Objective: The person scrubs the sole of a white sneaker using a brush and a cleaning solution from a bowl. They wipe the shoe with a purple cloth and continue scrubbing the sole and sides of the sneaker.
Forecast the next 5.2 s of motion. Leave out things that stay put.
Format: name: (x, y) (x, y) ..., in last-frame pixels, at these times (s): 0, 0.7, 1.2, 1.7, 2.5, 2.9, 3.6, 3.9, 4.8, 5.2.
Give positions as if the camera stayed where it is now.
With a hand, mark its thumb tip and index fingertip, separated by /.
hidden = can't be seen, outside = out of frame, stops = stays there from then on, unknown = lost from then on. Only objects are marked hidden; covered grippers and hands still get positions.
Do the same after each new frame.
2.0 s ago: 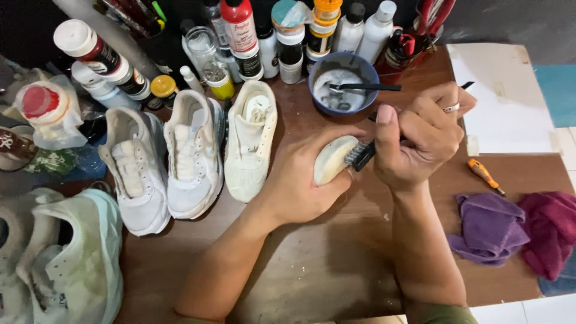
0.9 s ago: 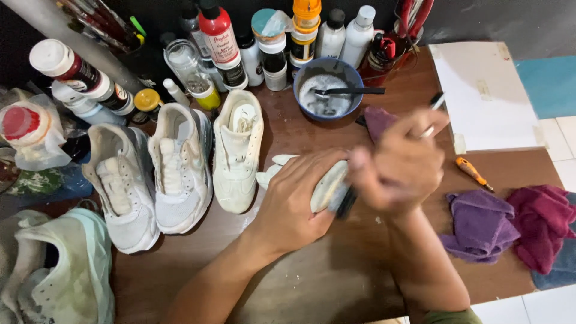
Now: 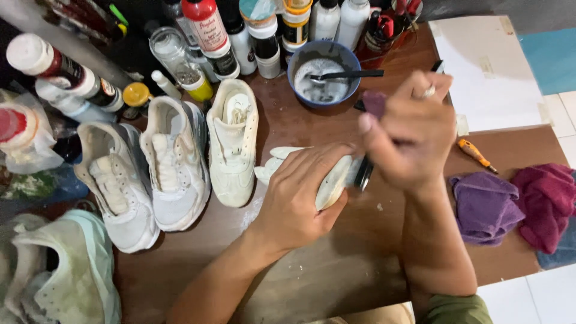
white sneaker with gum sole: (324, 182) (323, 188) (325, 186) (322, 184) (323, 178) (319, 179) (328, 191) (311, 183) (283, 185) (274, 184)
black scrubbing brush: (396, 128) (394, 156) (405, 150) (405, 140) (422, 150) (406, 187) (425, 167) (448, 101) (509, 134) (337, 214)
mauve-purple cloth: (374, 103) (374, 103) (374, 103) (374, 103) (374, 103) (374, 103) (374, 103) (374, 103) (435, 119) (280, 157)
left hand: (345, 188)/(350, 149) (333, 209)/(348, 155) (333, 205)/(350, 151) (336, 194)/(346, 152) (351, 218)/(355, 165) (335, 222)/(347, 180) (347, 205)/(357, 158) (331, 189)/(334, 148) (293, 172)/(298, 132) (297, 185)/(295, 174)
right hand: (363, 120)/(386, 159) (416, 106)/(449, 127) (372, 140)/(389, 175) (377, 133)/(389, 172) (403, 138)/(411, 184) (393, 174)/(400, 203) (395, 161)/(397, 203) (446, 66)/(445, 113) (458, 107)/(483, 99) (294, 188)/(281, 168)

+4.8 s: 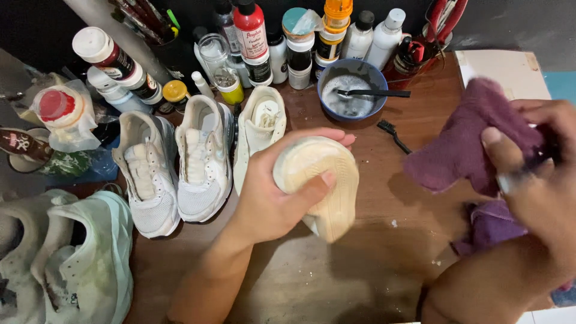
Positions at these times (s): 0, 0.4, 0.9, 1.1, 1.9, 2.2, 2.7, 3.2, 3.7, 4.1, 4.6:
white sneaker with gum sole: (322, 184) (305, 186) (325, 191) (322, 193) (307, 197) (302, 195) (302, 191) (307, 197) (315, 224) (316, 234) (316, 235)
black scrubbing brush: (536, 164) (368, 218) (451, 222) (438, 192) (430, 126) (394, 114) (389, 108) (422, 96) (417, 88) (437, 138) (387, 178)
mauve-purple cloth: (470, 140) (336, 155) (430, 145) (377, 163) (425, 168) stops
left hand: (333, 173)/(341, 138) (327, 190)/(325, 179) (340, 192)/(344, 148) (339, 190)/(343, 156) (246, 106)/(294, 120) (242, 108)/(290, 118) (250, 120)/(305, 134) (259, 118)/(309, 136) (314, 129)/(346, 163) (349, 156)/(359, 190) (341, 166)/(353, 173)
right hand: (486, 133)/(511, 128) (329, 190)/(320, 170) (406, 172)/(401, 160) (384, 168)/(382, 150) (412, 124)/(422, 118) (389, 126)/(384, 109) (383, 115)/(372, 106) (415, 111)/(398, 76) (432, 110)/(411, 75) (432, 138)/(418, 129) (355, 174)/(376, 189)

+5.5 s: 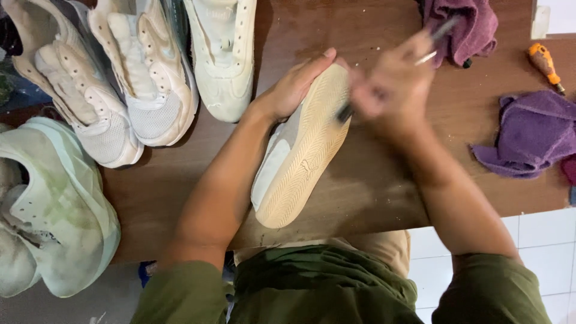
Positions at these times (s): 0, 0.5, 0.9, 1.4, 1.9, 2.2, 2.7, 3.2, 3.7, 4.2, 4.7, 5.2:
white sneaker with gum sole: (300, 148) (307, 146) (322, 147) (332, 151) (337, 151) (337, 151) (338, 148) (335, 146) (334, 141) stops
black scrubbing brush: (396, 72) (396, 69) (385, 81) (393, 70) (397, 64) (405, 58) (401, 69) (388, 81) (378, 98) (390, 98) (404, 101) (428, 80)
left hand: (330, 54)/(347, 64) (333, 53)/(346, 82) (330, 47)/(356, 72) (335, 50)/(362, 77) (345, 53)/(364, 83) (344, 55)/(366, 82) (332, 50)/(360, 72) (322, 43)/(354, 65) (315, 39)/(347, 58) (312, 38)/(348, 59) stops
right hand: (352, 72)/(378, 101) (361, 60)/(382, 91) (364, 60)/(383, 94) (371, 48)/(385, 84) (381, 36)/(400, 76) (374, 41)/(392, 79) (363, 61)/(384, 91) (356, 72)/(372, 102) (342, 100)/(365, 128) (351, 106)/(367, 122) (375, 91)/(389, 122) (384, 79)/(403, 105)

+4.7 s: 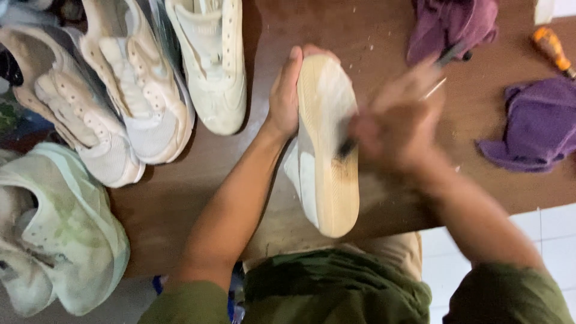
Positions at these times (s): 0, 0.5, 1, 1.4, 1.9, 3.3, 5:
white sneaker with gum sole: (324, 146) (328, 144) (330, 138) (326, 125) (335, 103) (385, 192) (414, 232)
black scrubbing brush: (400, 101) (424, 77) (425, 67) hidden hidden (472, 137) (522, 187)
left hand: (297, 47)/(337, 62) (296, 44)/(337, 59) (291, 48)/(332, 54) (271, 32)/(316, 36) (228, 53)/(288, 18) (298, 223)/(354, 163) (353, 281)/(391, 230)
right hand: (369, 92)/(386, 123) (378, 79)/(400, 105) (388, 67)/(422, 58) outside outside (448, 122)/(445, 158) (488, 179)/(476, 221)

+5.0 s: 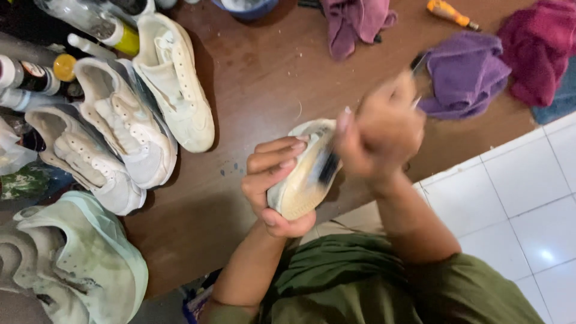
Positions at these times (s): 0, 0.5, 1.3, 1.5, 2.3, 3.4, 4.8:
white sneaker with gum sole: (304, 171) (308, 177) (307, 178) (301, 175) (278, 166) (286, 165) (264, 149)
black scrubbing brush: (371, 121) (366, 143) (377, 125) (358, 145) (354, 129) (372, 116) (371, 38)
left hand: (268, 216)/(288, 173) (272, 230)/(295, 180) (272, 233)/(291, 183) (271, 235)/(279, 188) (219, 205)/(248, 167) (225, 195)/(247, 157) (179, 165)/(225, 125)
right hand: (339, 120)/(361, 158) (332, 141)/(353, 175) (342, 125)/(371, 149) (344, 103)/(367, 138) (329, 124)/(348, 150) (347, 113)/(364, 138) (372, 34)/(359, 23)

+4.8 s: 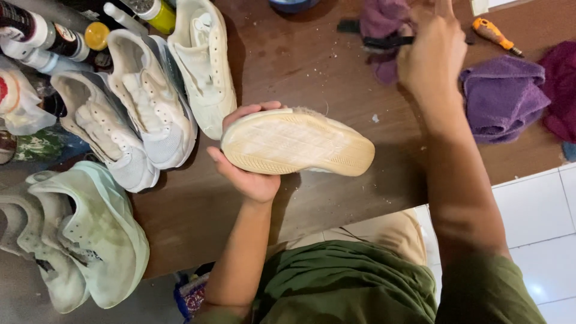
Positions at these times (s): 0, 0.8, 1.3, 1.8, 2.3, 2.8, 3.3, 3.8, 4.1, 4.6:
white sneaker with gum sole: (295, 142) (291, 145) (296, 148) (300, 170) (281, 151) (274, 136) (275, 147) (247, 170) (242, 172) (256, 155)
black scrubbing brush: (412, 41) (491, 72) (360, 180) (381, 177) (374, 164) (381, 180) (362, 177) (342, 109) (399, 28) (382, 116)
mauve-purple cloth: (385, 31) (471, 28) (333, 144) (348, 155) (329, 147) (338, 154) (322, 150) (306, 110) (362, 13) (353, 24)
left hand: (208, 149)/(258, 113) (201, 151)/(248, 115) (224, 170)/(276, 120) (232, 191)/(290, 140) (210, 175)/(259, 123) (189, 141)/(230, 108) (192, 146)/(239, 122) (157, 165)/(182, 143) (153, 162)/(185, 141) (165, 131)/(209, 103)
right hand: (414, 37)/(402, 24) (480, 30)/(478, 29) (335, 163)/(332, 134) (359, 159)/(348, 151) (347, 160)/(333, 140) (358, 169)/(344, 148) (345, 161)/(335, 145) (327, 101)/(313, 98) (386, 27)/outside (360, 109)/(344, 72)

